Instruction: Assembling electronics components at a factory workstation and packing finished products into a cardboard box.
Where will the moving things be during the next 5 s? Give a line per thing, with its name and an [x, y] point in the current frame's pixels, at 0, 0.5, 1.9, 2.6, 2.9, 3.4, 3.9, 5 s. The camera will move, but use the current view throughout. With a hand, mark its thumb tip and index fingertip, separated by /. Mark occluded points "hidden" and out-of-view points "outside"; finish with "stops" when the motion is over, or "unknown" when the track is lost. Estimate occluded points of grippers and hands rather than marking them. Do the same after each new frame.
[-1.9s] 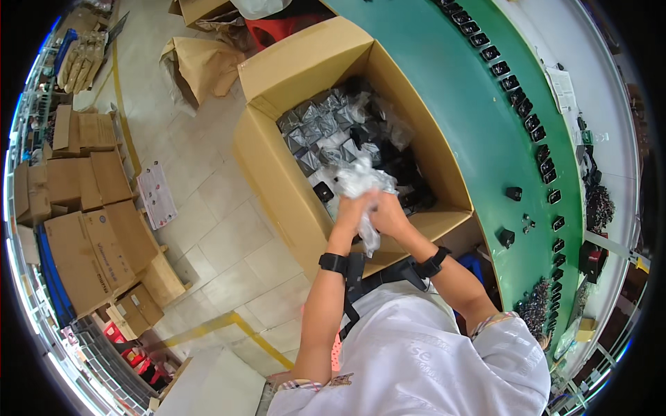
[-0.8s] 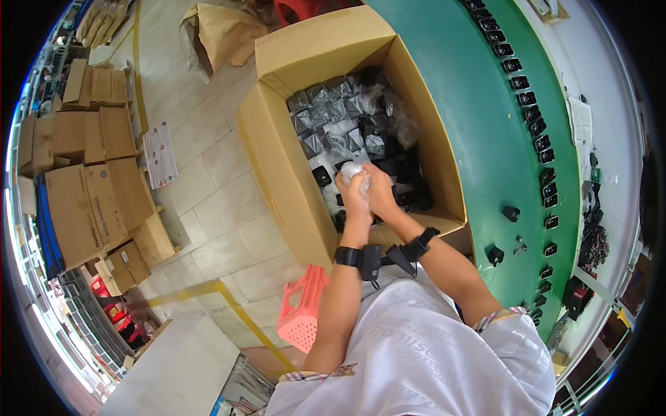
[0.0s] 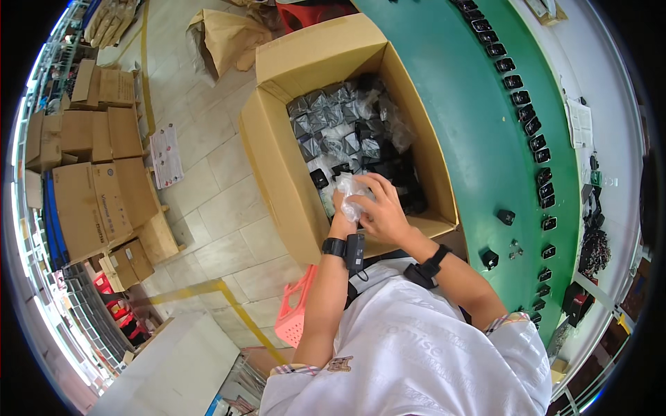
crumpled wad of clear plastic bags: [350, 193] [368, 193] [363, 187] [358, 188] [343, 183] [327, 186] [330, 182] [329, 180]
clear plastic bag: [398, 129] [398, 129] [398, 129] [398, 129] [398, 129] [398, 152] [398, 173] [334, 161]
left hand: [347, 178]/[356, 174] [366, 174]/[380, 172] [352, 170]/[374, 170] [363, 193]/[357, 166] [347, 171]/[357, 166] [335, 184]/[333, 173] [331, 179]/[329, 167] [330, 183]/[329, 166]
right hand: [366, 210]/[354, 197] [363, 165]/[367, 168] [364, 188]/[364, 177] [351, 196]/[351, 177] [346, 199]/[352, 171] [398, 138]/[389, 113] [407, 173]/[406, 173] [347, 166]/[348, 159]

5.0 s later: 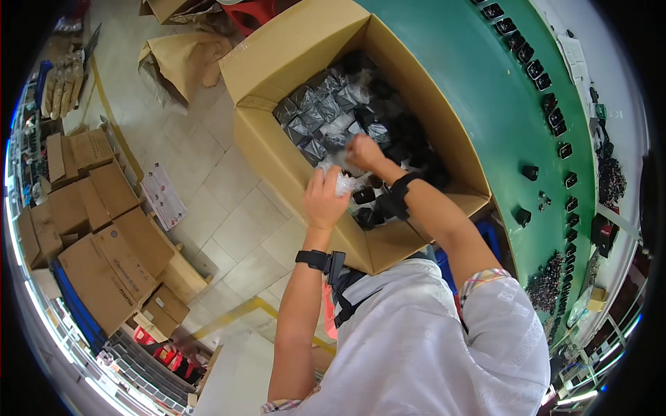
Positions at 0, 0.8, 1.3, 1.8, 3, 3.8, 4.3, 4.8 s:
crumpled wad of clear plastic bags: [341, 184] [339, 186] [340, 186] [338, 184] [352, 217] [348, 200] [318, 200] [336, 176]
clear plastic bag: [338, 158] [329, 135] [329, 148] [364, 176] hidden hidden hidden hidden
left hand: [343, 186]/[337, 169] [341, 190]/[337, 171] [343, 190]/[336, 170] [350, 186]/[336, 159] [354, 198]/[361, 189] [358, 196]/[361, 184] [333, 196]/[324, 184] [336, 180]/[334, 156]
right hand: [351, 156]/[349, 148] [366, 110]/[362, 94] [340, 146]/[339, 140] [358, 165]/[359, 152] [366, 231]/[344, 203] [356, 212]/[352, 190] [373, 151]/[367, 133] [386, 144]/[387, 138]

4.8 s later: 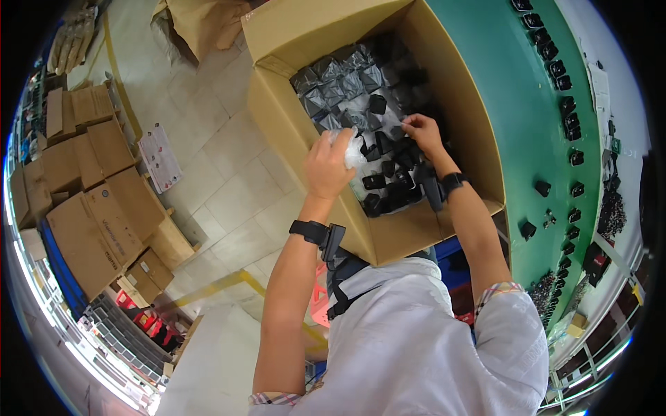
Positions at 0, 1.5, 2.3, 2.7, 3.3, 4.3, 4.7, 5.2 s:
crumpled wad of clear plastic bags: [351, 152] [352, 148] [347, 149] [348, 148] [348, 148] [376, 184] [380, 177] [381, 168]
bunch of clear plastic bags: hidden [414, 111] [405, 114] [388, 103] [372, 108] [367, 100] [337, 109] [434, 107]
left hand: [349, 157]/[352, 131] [345, 152]/[348, 130] [340, 156]/[343, 132] [341, 156]/[344, 131] [340, 158]/[343, 132] [367, 188]/[374, 162] [373, 183]/[378, 157] [373, 174]/[376, 147]
right hand: [404, 128]/[405, 123] [416, 119]/[414, 116] [397, 113]/[390, 109] [382, 120]/[389, 117] [363, 125]/[365, 122] [351, 125]/[349, 123] [349, 136]/[352, 134] [426, 129]/[419, 127]

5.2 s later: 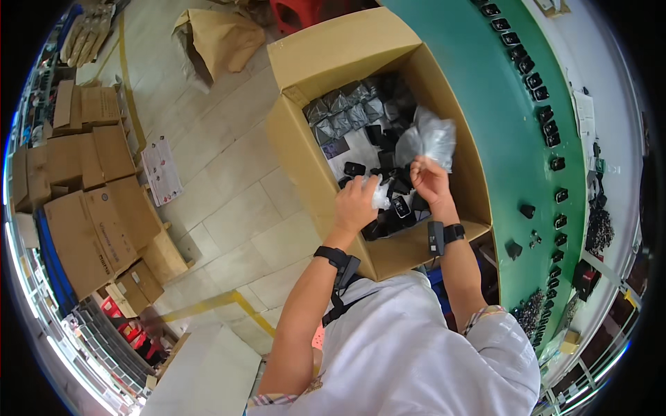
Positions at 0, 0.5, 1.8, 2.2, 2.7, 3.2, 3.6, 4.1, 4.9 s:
crumpled wad of clear plastic bags: [380, 194] [405, 232] [373, 203] [364, 200] [335, 156] [336, 139] [335, 141] [337, 139] [329, 138]
bunch of clear plastic bags: [428, 140] [402, 188] hidden hidden hidden hidden hidden hidden hidden
bunch of clear plastic bags: hidden hidden hidden hidden [377, 114] [373, 113] [371, 114] [398, 142] [352, 115]
left hand: [372, 200]/[376, 175] [393, 227]/[404, 218] [384, 214]/[388, 192] [371, 194]/[373, 186] [337, 157]/[339, 144] [332, 144]/[336, 132] [330, 144]/[335, 132] [330, 143]/[336, 129] [324, 143]/[330, 130]
right hand: [420, 160]/[414, 158] [416, 209]/[411, 200] [386, 231]/[357, 208] [362, 205]/[356, 195] [359, 203]/[344, 168] [356, 121]/[356, 123] [362, 124]/[362, 125] [380, 157]/[372, 154] [342, 137]/[345, 137]

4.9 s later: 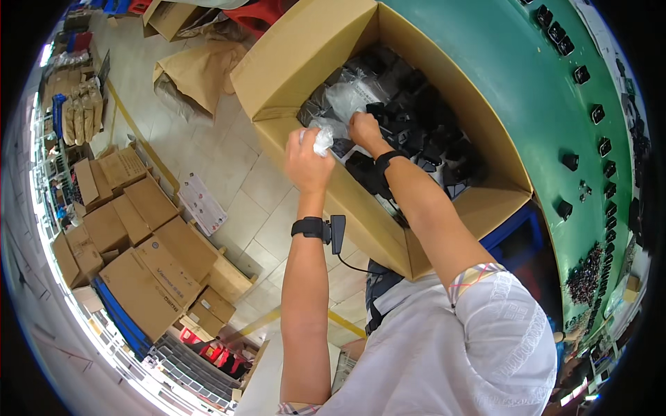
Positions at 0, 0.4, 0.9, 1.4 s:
bunch of clear plastic bags: [352, 99] [334, 113] [321, 117] [424, 162]
left hand: [320, 145]/[319, 131] [309, 149]/[306, 135] [314, 148]/[310, 131] [318, 144]/[314, 130]
right hand: [349, 124]/[353, 123] [336, 136]/[331, 135] [340, 123]/[335, 125] [414, 149]/[406, 146]

